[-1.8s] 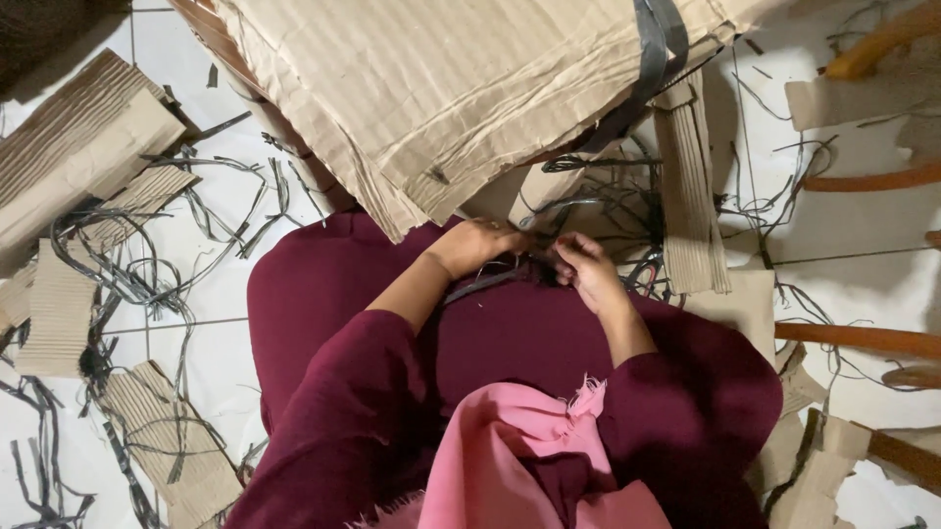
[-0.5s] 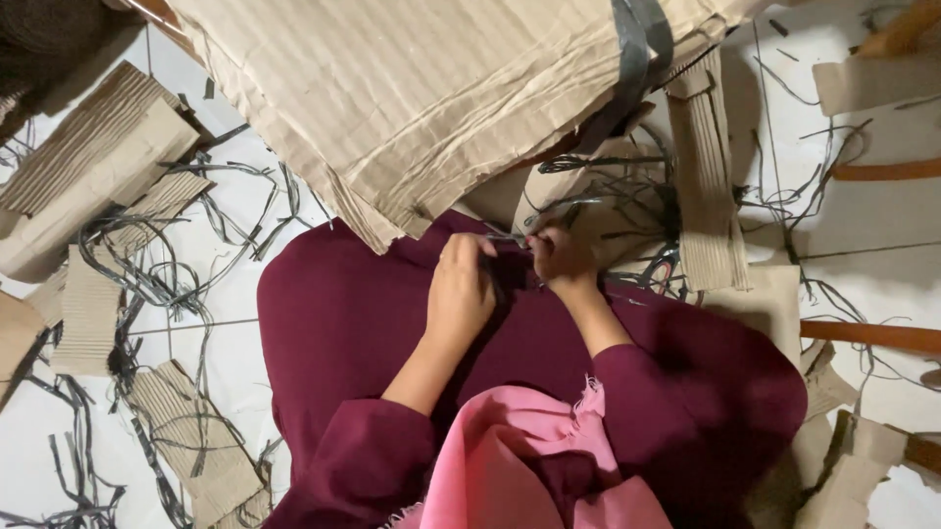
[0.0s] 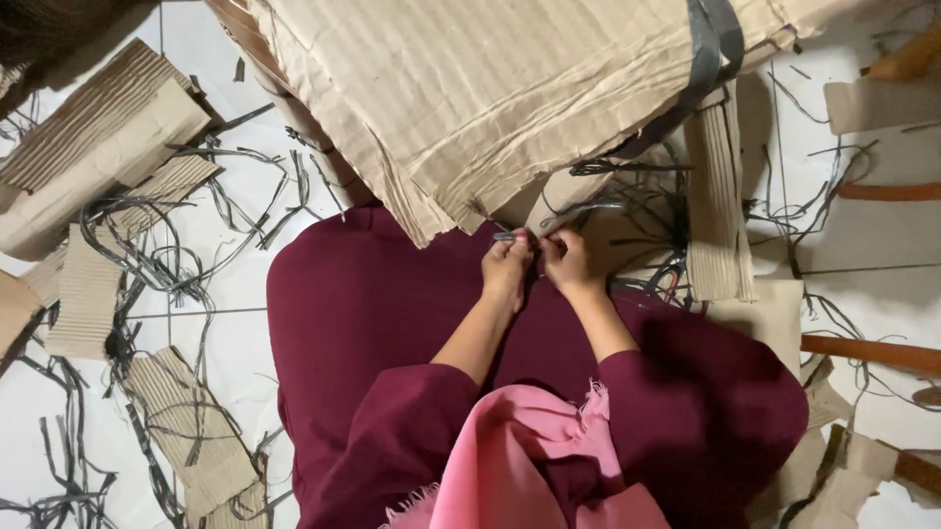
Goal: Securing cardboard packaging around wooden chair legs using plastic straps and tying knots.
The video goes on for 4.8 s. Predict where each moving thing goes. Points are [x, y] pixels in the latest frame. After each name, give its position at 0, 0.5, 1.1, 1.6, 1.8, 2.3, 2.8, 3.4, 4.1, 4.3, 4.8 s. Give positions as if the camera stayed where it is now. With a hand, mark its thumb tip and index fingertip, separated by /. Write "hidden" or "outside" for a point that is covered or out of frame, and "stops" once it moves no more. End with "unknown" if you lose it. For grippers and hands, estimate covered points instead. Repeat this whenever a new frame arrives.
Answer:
wooden chair wrapped in cardboard: [507, 62] [507, 62] [507, 62] [507, 62] [507, 62] [507, 62] [507, 62] [507, 62] [507, 62] [507, 62] outside
left hand: [520, 237]/[520, 237] [535, 240]/[539, 244] [546, 247]/[542, 244] [533, 245]/[539, 243] [528, 242]/[530, 238] [511, 233]/[516, 242] [525, 267]/[524, 228] [523, 253]/[523, 245] [501, 240]/[510, 246] [499, 239]/[510, 244] [581, 226]/[548, 173]
right hand: [539, 241]/[547, 240] [540, 236]/[539, 236] [550, 258]/[550, 257] [547, 242]/[547, 235] [545, 251]/[547, 240] [538, 253]/[534, 247] [535, 247]/[532, 249] [535, 253]/[535, 251] [560, 246]/[561, 243] [561, 242]/[554, 242] [539, 220]/[548, 204]

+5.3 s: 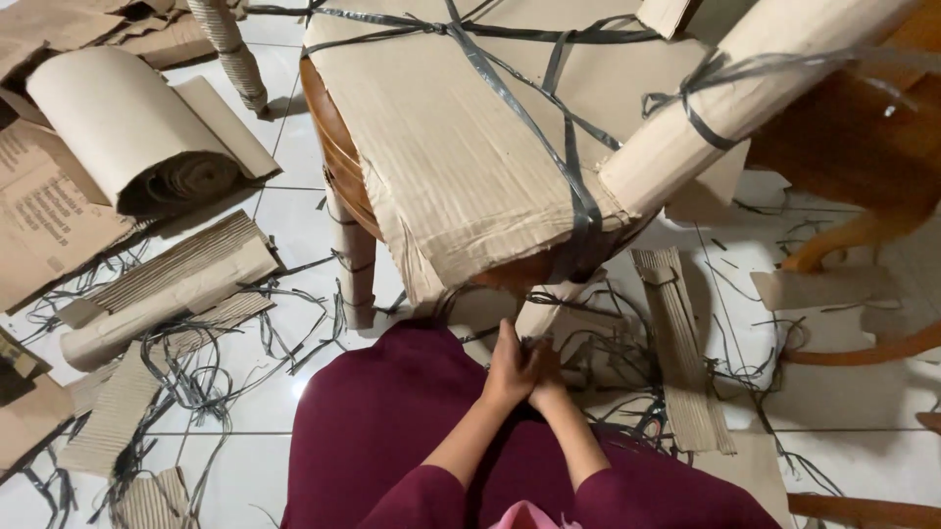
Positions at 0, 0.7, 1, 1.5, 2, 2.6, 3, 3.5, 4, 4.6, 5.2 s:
wooden chair wrapped in cardboard: [507, 125] [542, 121] [508, 125] [428, 142] [426, 146] [440, 125] [467, 130] [482, 141] [483, 130] [457, 161] [457, 161]
left hand: [542, 346]/[524, 328] [521, 340]/[490, 329] [477, 328]/[442, 319] [417, 330]/[382, 311] [407, 341]/[382, 334] [385, 336]/[372, 324] [391, 323]/[382, 306] [394, 311]/[381, 300] [385, 299]/[382, 291] [469, 351]/[408, 319] [548, 422]/[562, 402]
right hand: [508, 367]/[514, 357] [460, 384]/[467, 379] [426, 380]/[434, 379] [444, 349]/[441, 335] [532, 263]/[555, 251] [542, 243]/[560, 240] [569, 296]/[599, 263] [559, 291]/[571, 295] [555, 298]/[578, 286] [589, 414]/[591, 387] [606, 416]/[611, 402]

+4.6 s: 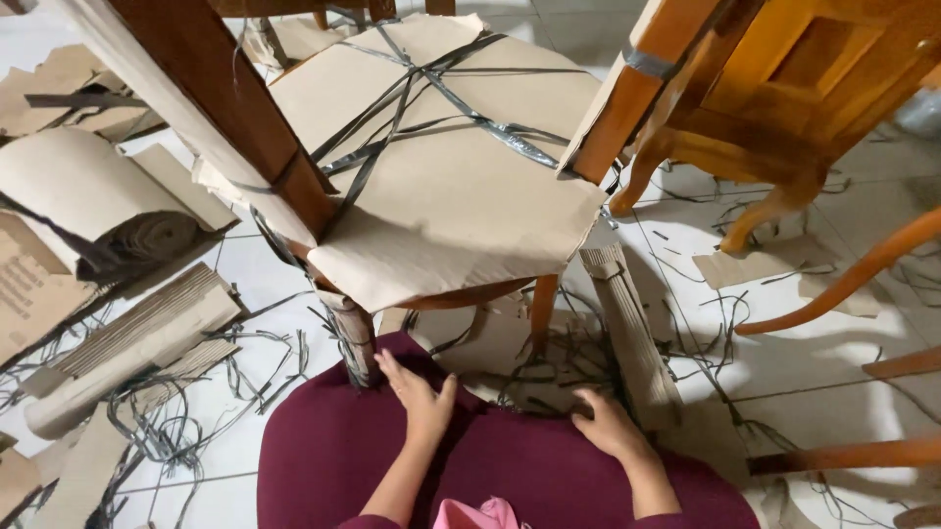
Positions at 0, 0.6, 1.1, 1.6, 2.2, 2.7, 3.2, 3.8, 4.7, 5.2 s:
corrugated cardboard strip: [629, 335] [629, 335] [629, 335] [623, 335] [564, 350] [627, 283] [595, 304] [588, 295] [645, 370] [570, 379]
corrugated cardboard strip: hidden hidden hidden hidden hidden [654, 288] [642, 319] [639, 312] [659, 355] [659, 355]
left hand: [452, 379]/[387, 356] [539, 437]/[549, 416] [572, 443]/[578, 438] [575, 445]/[580, 441] [576, 412]/[577, 394] [653, 376]/[640, 348] [588, 363]/[588, 354] [573, 365]/[579, 348] [620, 378]/[616, 374] [521, 348]/[508, 314]
right hand: [577, 421]/[576, 394] [595, 420]/[597, 406] [604, 378]/[605, 368] [589, 391]/[613, 375] [592, 390]/[600, 373] [615, 407]/[624, 389] [649, 390]/[653, 389] [656, 386]/[654, 379] [605, 390]/[613, 340] [606, 330]/[580, 322]

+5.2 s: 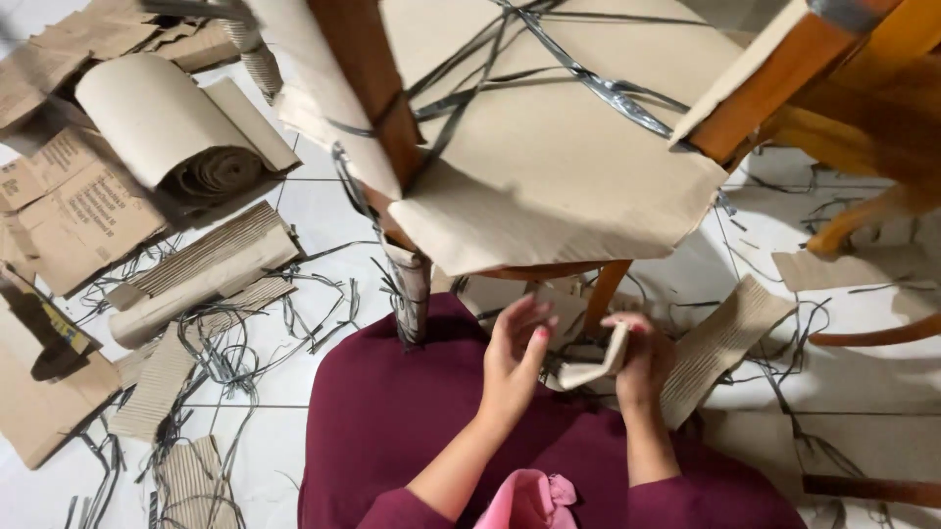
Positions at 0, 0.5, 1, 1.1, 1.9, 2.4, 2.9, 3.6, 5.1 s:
wooden chair wrapped in cardboard: [522, 103] [475, 125] [441, 130] [428, 134] [433, 172] stops
corrugated cardboard strip: [591, 367] [613, 338] [613, 338] [613, 338] [609, 320] [559, 313] [537, 317] stops
left hand: [544, 332]/[532, 299] [477, 281]/[504, 313] [394, 275]/[428, 295] [380, 279]/[420, 300] [480, 393]/[480, 359] [507, 419]/[505, 418] [511, 397]/[517, 388] [534, 407]/[541, 405] [590, 392]/[587, 392]
right hand: [630, 323]/[603, 313] [572, 263]/[592, 263] [538, 293]/[565, 274] [534, 306]/[558, 285] [623, 273]/[618, 271] [591, 277]/[575, 276] [561, 290]/[551, 289] [599, 369]/[599, 360] [616, 410]/[608, 402]

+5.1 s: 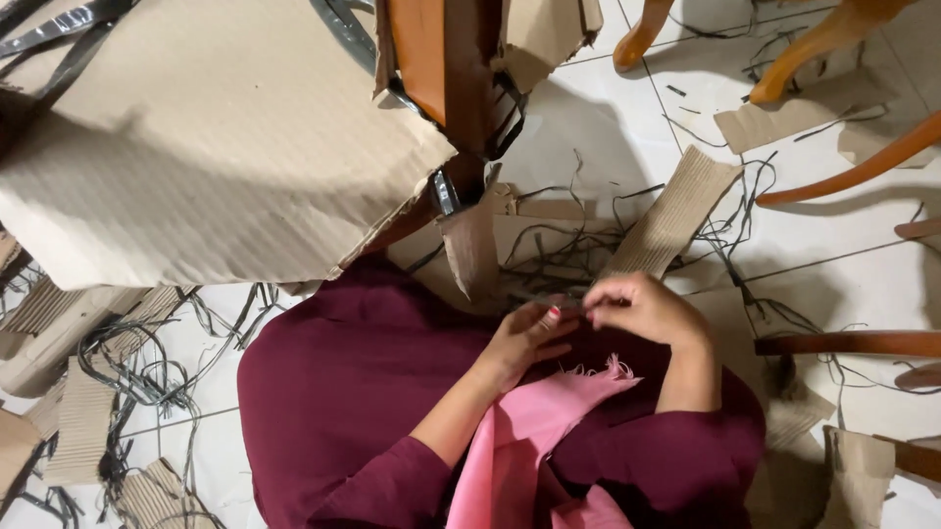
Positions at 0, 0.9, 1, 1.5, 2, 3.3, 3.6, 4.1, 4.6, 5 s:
dark plastic strap: [573, 309] [555, 293] [545, 287] [553, 261] [530, 244] [467, 209] [461, 222] [490, 244] stops
left hand: [557, 307]/[562, 302] [537, 309]/[551, 324] [526, 303]/[537, 303] [535, 310]/[527, 286] [470, 306]/[472, 293] [418, 241]/[419, 246] [415, 255]/[424, 265] [468, 281]/[463, 279] [484, 239]/[488, 234] [478, 236]/[492, 229]
right hand: [592, 319]/[583, 311] [568, 254]/[554, 263] [563, 259]/[550, 272] [568, 253]/[572, 251] [586, 220]/[577, 210] [540, 172]/[525, 173] [511, 216]/[518, 212] [452, 237]/[490, 233] [513, 253]/[496, 242] [502, 246]/[500, 214]

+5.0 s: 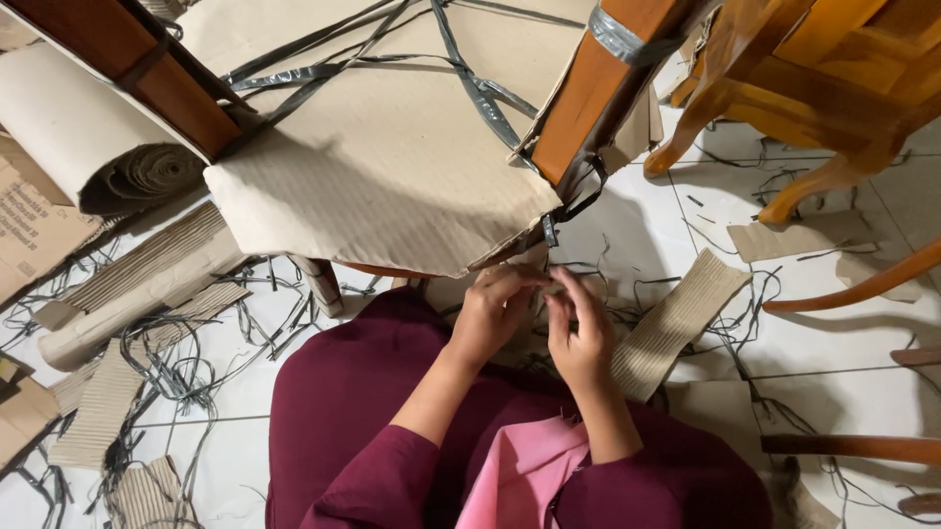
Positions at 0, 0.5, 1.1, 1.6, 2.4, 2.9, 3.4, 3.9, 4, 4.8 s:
dark plastic strap: [547, 287] [530, 279] [527, 277] [521, 279] [521, 276] [516, 272] [536, 270] [516, 276] [516, 276] [511, 270]
left hand: [534, 281]/[547, 277] [519, 272]/[514, 275] [535, 286]/[539, 279] [508, 290]/[510, 295] [488, 279]/[487, 287] [517, 273]/[520, 276] [520, 268]/[518, 271] [522, 286]/[523, 283] [521, 284]/[525, 281] [516, 289]/[501, 271]
right hand: [552, 292]/[558, 265] [549, 280]/[526, 281] [544, 285]/[538, 281] [539, 288]/[544, 294] [534, 272]/[544, 283] [531, 264]/[540, 276] [546, 283]/[547, 290] [518, 282]/[521, 273] [516, 279]/[520, 274] [519, 272]/[522, 270]

